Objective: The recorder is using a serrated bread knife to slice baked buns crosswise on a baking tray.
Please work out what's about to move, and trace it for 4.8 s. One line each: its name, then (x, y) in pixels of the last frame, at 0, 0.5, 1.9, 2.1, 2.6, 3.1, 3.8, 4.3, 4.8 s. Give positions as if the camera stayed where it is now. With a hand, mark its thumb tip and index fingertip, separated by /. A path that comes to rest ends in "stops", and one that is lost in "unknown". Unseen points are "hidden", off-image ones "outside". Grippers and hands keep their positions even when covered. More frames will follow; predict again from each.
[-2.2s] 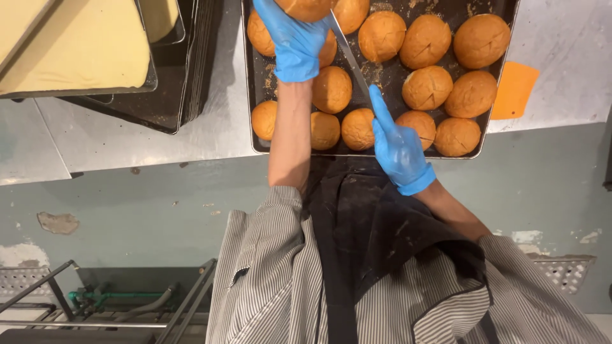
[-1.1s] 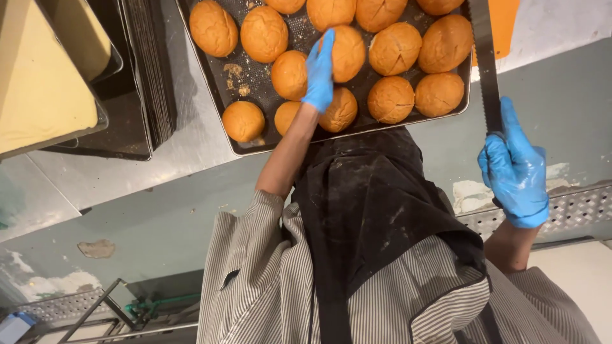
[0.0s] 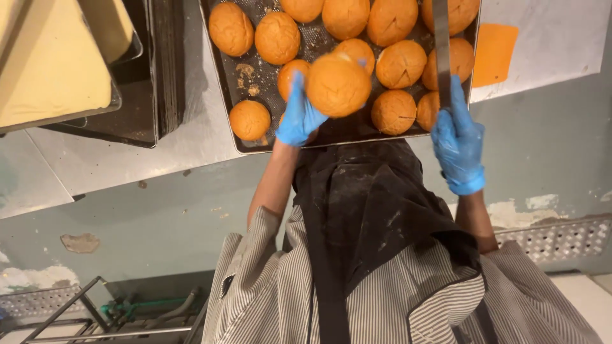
serrated bread knife: (442, 48) (374, 25) (341, 44) (331, 57) (324, 48) (377, 71) (327, 23) (326, 36) (321, 28)
round baked bun: (338, 84) (348, 14) (302, 18) (280, 12) (274, 9) outside (299, 8) (294, 5) (284, 4)
left hand: (307, 74)/(337, 61) (309, 7)/outside (260, 7)/outside (239, 7)/outside (230, 1)/outside outside outside outside outside
right hand: (440, 115)/(453, 80) (383, 89)/(396, 51) (358, 98)/(357, 57) (358, 108)/(353, 71) (352, 104)/(344, 67) (433, 144)/(420, 120) (343, 79)/(347, 34) (353, 104)/(352, 66) (348, 96)/(345, 55)

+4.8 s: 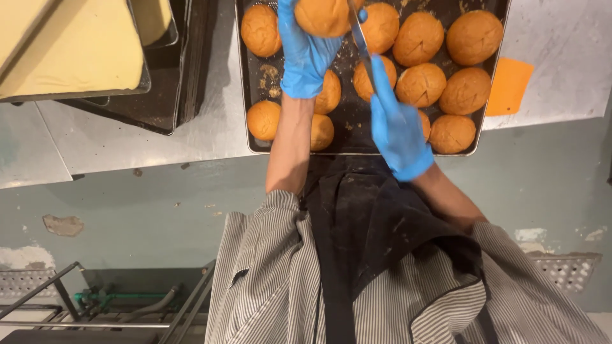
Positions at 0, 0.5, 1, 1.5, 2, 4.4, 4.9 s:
serrated bread knife: (361, 40) (345, 41) (347, 56) (408, 45) (368, 45) (331, 50) (322, 20)
round baked bun: (325, 14) (307, 12) (288, 10) (273, 11) (336, 26) hidden hidden
right hand: (374, 107)/(380, 67) (365, 100)/(368, 64) (378, 118)/(378, 87) (430, 133)/(433, 108) (376, 108)/(383, 72) (360, 105)/(359, 67) (347, 76)/(346, 37)

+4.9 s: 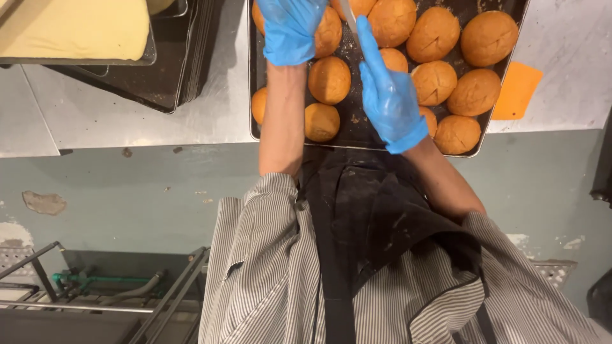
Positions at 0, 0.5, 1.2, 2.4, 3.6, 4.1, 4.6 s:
serrated bread knife: (348, 14) (382, 90) (559, 65) outside hidden hidden hidden
wide serrated bread knife: hidden hidden hidden outside (460, 73) (446, 74) (450, 59)
round baked bun: hidden hidden (464, 121) (538, 163) stops
round baked bun: (358, 6) (358, 6) (358, 6) (399, 3) (380, 46) (358, 27) (366, 25)
right hand: (362, 75)/(366, 34) (445, 176)/(434, 151) (537, 142)/(553, 119) outside (469, 151)/(483, 111) (472, 156)/(483, 119) (466, 130)/(470, 91)

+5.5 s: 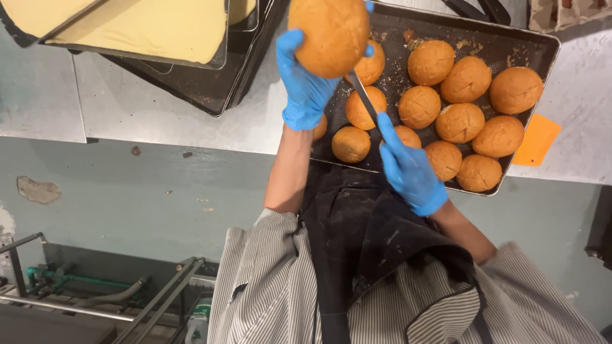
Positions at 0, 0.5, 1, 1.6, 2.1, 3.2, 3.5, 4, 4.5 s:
wide serrated bread knife: (360, 88) (407, 66) (387, 59) (374, 59) (377, 81) (415, 50) (403, 48) (402, 49) (395, 63)
round baked bun: (329, 32) (350, 36) (367, 45) (358, 41) (361, 33) (368, 21) (374, 26) (372, 26) (370, 29)
left hand: (294, 33)/outside (303, 24)/(343, 8) (332, 32)/(375, 15) (322, 32)/(369, 11) (320, 23)/(367, 2) (319, 11)/outside (329, 16)/outside (332, 18)/outside (336, 20)/(369, 4)
right hand: (383, 150)/(385, 125) (410, 143)/(421, 110) (389, 123)/(401, 83) (384, 122)/(393, 85) (383, 127)/(390, 86) (407, 124)/(424, 79) (401, 122)/(416, 75) (402, 122)/(417, 79) (397, 137)/(407, 106)

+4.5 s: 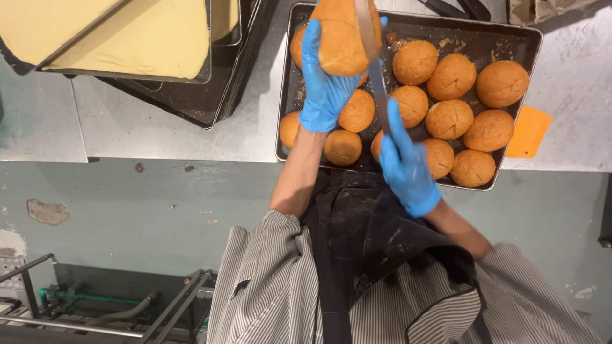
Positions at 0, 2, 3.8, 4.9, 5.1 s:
wide serrated bread knife: (374, 65) (391, 116) (473, 126) (467, 124) (456, 123)
round baked bun: (344, 34) hidden (383, 77) stops
round baked bun: (361, 73) (361, 73) hidden (307, 98) (307, 98)
round baked bun: (357, 110) (357, 110) (357, 110) (357, 110) (363, 126)
right hand: (384, 138)/(390, 107) (426, 189)/(428, 158) (466, 181)/(482, 153) (458, 176)/(477, 151) (451, 172)/(469, 146)

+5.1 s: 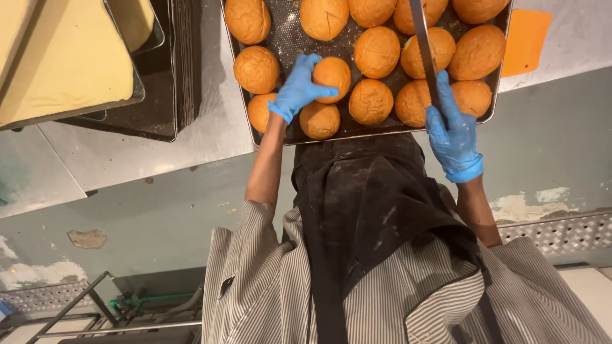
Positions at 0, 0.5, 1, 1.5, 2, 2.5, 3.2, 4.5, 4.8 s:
wide serrated bread knife: (425, 48) (389, 23) (366, 32) (359, 19) (334, 51) outside (353, 14) (338, 43) (344, 64)
round baked bun: (331, 78) (346, 12) (325, 4) (326, 11) (287, 5) outside outside outside outside
left hand: (334, 90)/(320, 60) (311, 9)/outside (300, 14)/outside (293, 15)/outside (251, 9)/outside outside outside outside outside
right hand: (431, 108)/(444, 73) (391, 82)/(408, 30) (384, 109)/(389, 64) (369, 83)/(373, 35) (353, 96)/(349, 53) (428, 108)/(435, 66) (376, 104)/(376, 65) (348, 91)/(348, 55) (403, 140)/(397, 109)

